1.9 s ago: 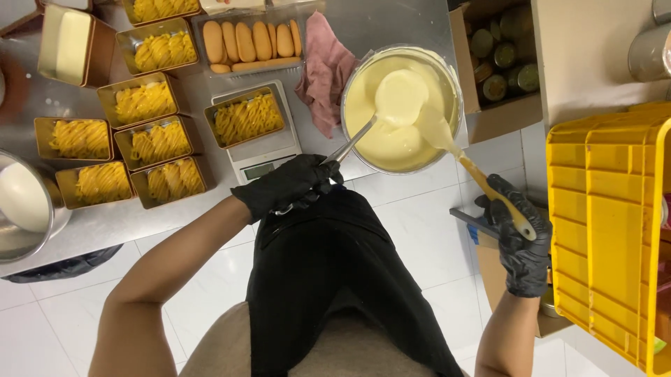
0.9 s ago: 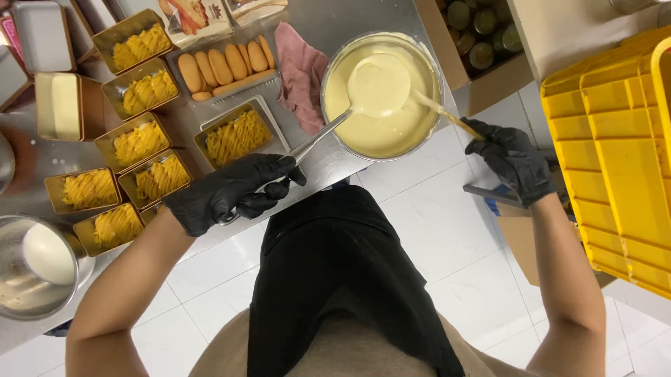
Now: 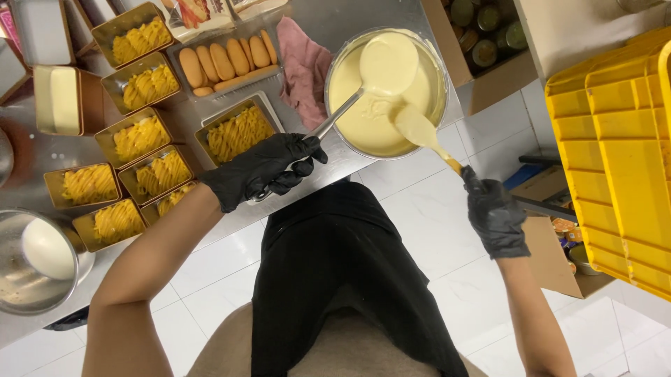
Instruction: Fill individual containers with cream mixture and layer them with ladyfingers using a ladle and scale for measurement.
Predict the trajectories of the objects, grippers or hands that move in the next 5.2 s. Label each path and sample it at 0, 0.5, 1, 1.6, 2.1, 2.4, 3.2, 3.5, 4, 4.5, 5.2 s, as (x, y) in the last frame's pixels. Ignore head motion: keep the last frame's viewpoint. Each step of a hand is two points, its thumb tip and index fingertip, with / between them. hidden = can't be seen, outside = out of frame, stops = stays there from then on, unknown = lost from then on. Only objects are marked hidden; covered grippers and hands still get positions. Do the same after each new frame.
metal ladle: (359, 93) (322, 111) (69, 200) (129, 170) (135, 168) (136, 167) (124, 176) (120, 175) (125, 174) (133, 171) (118, 179)
yellow spatula: (442, 153) (493, 145) (417, 109) (223, 120) (222, 126) (221, 133) (244, 119) (249, 116) (261, 116) (279, 124) (295, 115)
left hand: (316, 140)/(321, 165) (309, 145)/(318, 169) (186, 210)/(214, 235) (200, 225)/(214, 221) (207, 221)/(216, 228) (208, 222)/(217, 225) (201, 228)/(215, 231) (198, 225)/(215, 230) (206, 225)/(218, 230) (208, 222)/(223, 228) (198, 232)/(213, 234)
right hand: (471, 188)/(473, 181) (531, 193)/(528, 176) (461, 145)/(455, 123) (338, 120)/(314, 100) (334, 122)/(313, 105) (338, 128)/(315, 110) (344, 118)/(326, 104) (346, 109)/(335, 100) (354, 108)/(343, 100) (376, 122)/(360, 110) (389, 122)/(375, 109)

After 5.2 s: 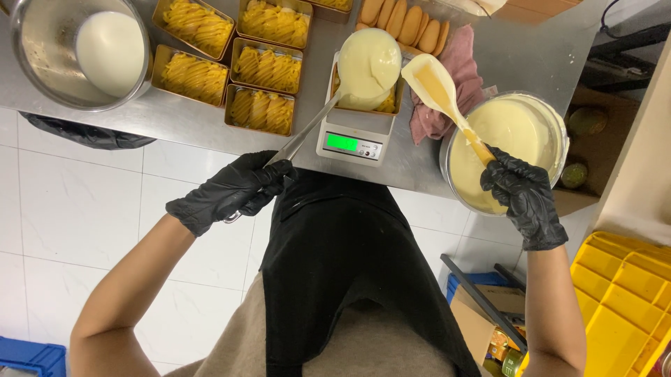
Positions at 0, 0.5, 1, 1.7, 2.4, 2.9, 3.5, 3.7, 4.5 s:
metal ladle: (338, 95) (337, 97) (358, 104) (482, 126) (478, 187) (464, 186) stops
yellow spatula: (463, 126) (462, 125) (434, 121) (508, 201) (511, 198) (515, 190) stops
gold rectangular tin with mango: (365, 92) (365, 92) (365, 92) (365, 92) (365, 92) (371, 94) (383, 99) (361, 105) (392, 117)
left hand: (285, 167)/(292, 176) (287, 166)/(291, 180) (281, 165)/(286, 184) (385, 179)/(384, 191) (449, 221)/(436, 215) (350, 124)/(363, 51) (351, 110)/(387, 57) (329, 115)/(362, 61) (372, 160)/(368, 84)
right hand: (498, 174)/(489, 154) (495, 172)/(488, 154) (461, 148)/(453, 135) (524, 253)/(518, 234) (499, 231)/(504, 210) (516, 214)/(555, 191) (419, 143)/(427, 102) (424, 100)/(424, 78) (443, 160)/(441, 82)

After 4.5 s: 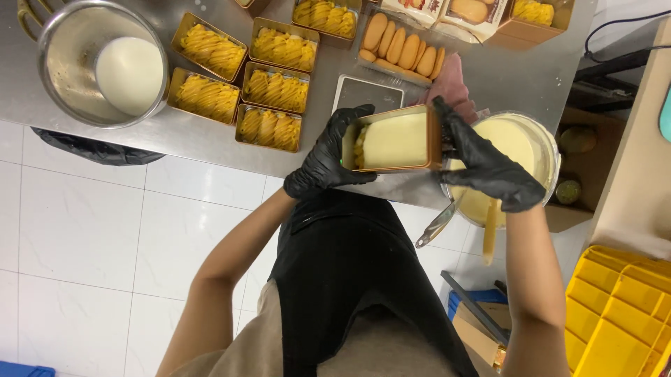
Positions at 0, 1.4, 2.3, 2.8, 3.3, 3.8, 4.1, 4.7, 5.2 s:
gold rectangular tin with mango: (392, 139) (431, 165) (379, 169) (383, 174) (387, 169) (386, 162) (387, 155) (328, 127) (207, 187)
left hand: (374, 179)/(369, 110) (406, 198)/(411, 131) (364, 203)/(382, 112) (361, 210)/(378, 116) (365, 199)/(358, 117) (370, 199)/(340, 116) (369, 191)/(355, 110) (324, 170)/(307, 110) (235, 213)/(194, 182)
right hand: (441, 179)/(437, 107) (451, 204)/(470, 146) (388, 208)/(385, 166) (392, 204)/(401, 157) (404, 194)/(421, 149) (421, 167)/(403, 155) (411, 178)/(396, 155) (433, 185)/(421, 151) (414, 173)/(401, 145)

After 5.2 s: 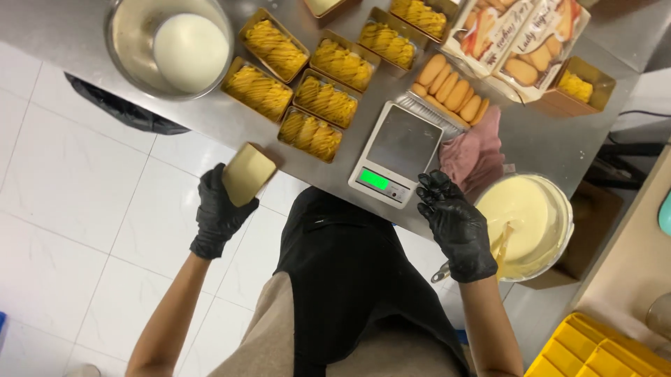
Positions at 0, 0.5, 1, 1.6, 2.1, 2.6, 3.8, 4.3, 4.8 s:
metal ladle: (445, 270) (445, 270) (445, 270) (445, 270) (445, 270) (445, 270) (445, 270) (505, 247) (562, 235)
yellow spatula: (501, 249) (501, 249) (501, 249) (501, 249) (501, 249) (501, 249) (501, 249) (514, 250) (535, 266)
gold rectangular tin with mango: (248, 174) (230, 141) (230, 129) (240, 124) (259, 123) stops
gold rectangular tin with mango: (310, 135) (310, 135) (310, 135) (310, 135) (336, 154) (410, 144) (430, 152) stops
left hand: (259, 204)/(228, 165) (247, 168)/(207, 128) (233, 160)/(221, 106) (250, 151)/(206, 125) (230, 139)/(228, 132) (364, 181)/(369, 163) (382, 193)/(386, 209) (448, 238)/(448, 255) (450, 229)/(440, 237)
right hand: (446, 204)/(437, 175) (431, 193)/(420, 168) (424, 197)/(415, 171) (340, 176)/(338, 156) (351, 186)/(349, 184) (416, 172)/(416, 170) (484, 282)/(512, 273) (499, 278)/(517, 254) (527, 310)/(533, 292)

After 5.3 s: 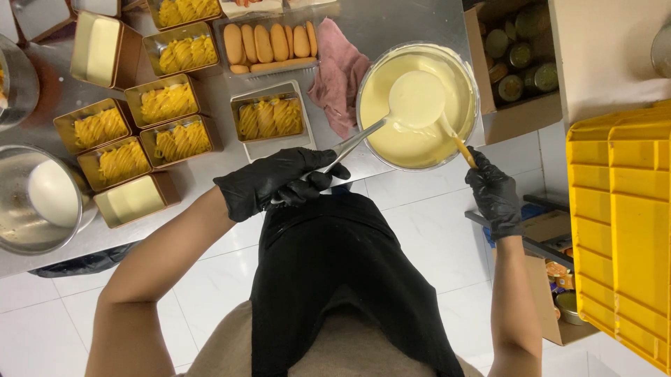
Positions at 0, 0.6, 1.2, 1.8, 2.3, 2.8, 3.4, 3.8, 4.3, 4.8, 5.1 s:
metal ladle: (384, 121) (397, 109) (400, 109) (397, 106) (383, 107) (287, 108) (213, 130) (228, 125) (216, 128) (224, 128) (231, 129)
yellow spatula: (463, 151) (443, 159) (503, 178) (449, 158) (487, 184) (453, 129) (340, 102) (350, 110) (335, 118) (344, 111) (355, 111)
left hand: (332, 156)/(343, 177) (354, 141)/(366, 164) (361, 137)/(371, 163) (363, 144)/(376, 168) (352, 139)/(367, 165) (244, 166)/(270, 187) (196, 195)/(217, 210) (207, 194)/(225, 211) (196, 202)/(214, 218) (204, 201)/(222, 215) (209, 197)/(228, 212)
right hand: (471, 174)/(472, 154) (474, 194)/(466, 186) (529, 236)/(529, 222) (469, 193)/(468, 173) (500, 222)/(508, 230) (481, 178)/(483, 154) (394, 139)/(386, 120) (396, 147)/(387, 122) (379, 147)/(371, 130) (390, 144)/(383, 126) (399, 146)/(388, 120)

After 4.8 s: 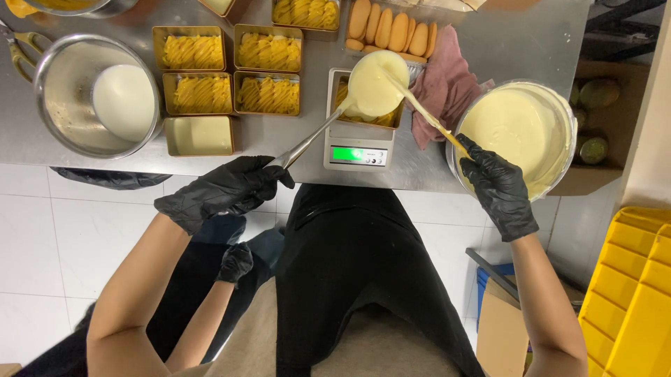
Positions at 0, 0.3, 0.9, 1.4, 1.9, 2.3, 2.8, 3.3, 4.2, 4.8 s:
metal ladle: (344, 106) (349, 109) (351, 111) (349, 111) (344, 108) (331, 102) (324, 100) (332, 101) (341, 107) (337, 112)
yellow spatula: (434, 124) (444, 127) (433, 132) (432, 136) (431, 128) (424, 123) (414, 124) (421, 122) (432, 132) (444, 138)
left hand: (280, 169)/(288, 188) (286, 166)/(295, 186) (288, 170)/(297, 190) (290, 168)/(298, 190) (285, 167)/(295, 188) (273, 169)/(285, 185) (267, 168)/(280, 186) (272, 169)/(285, 187) (283, 170)/(295, 187) (262, 177)/(279, 193)
right hand: (465, 168)/(465, 150) (472, 173)/(471, 145) (468, 178)/(466, 155) (465, 180)/(461, 157) (462, 172)/(460, 148) (450, 165)/(449, 141) (447, 168)/(442, 142) (452, 164)/(449, 141) (466, 176)/(461, 151) (472, 180)/(468, 159)

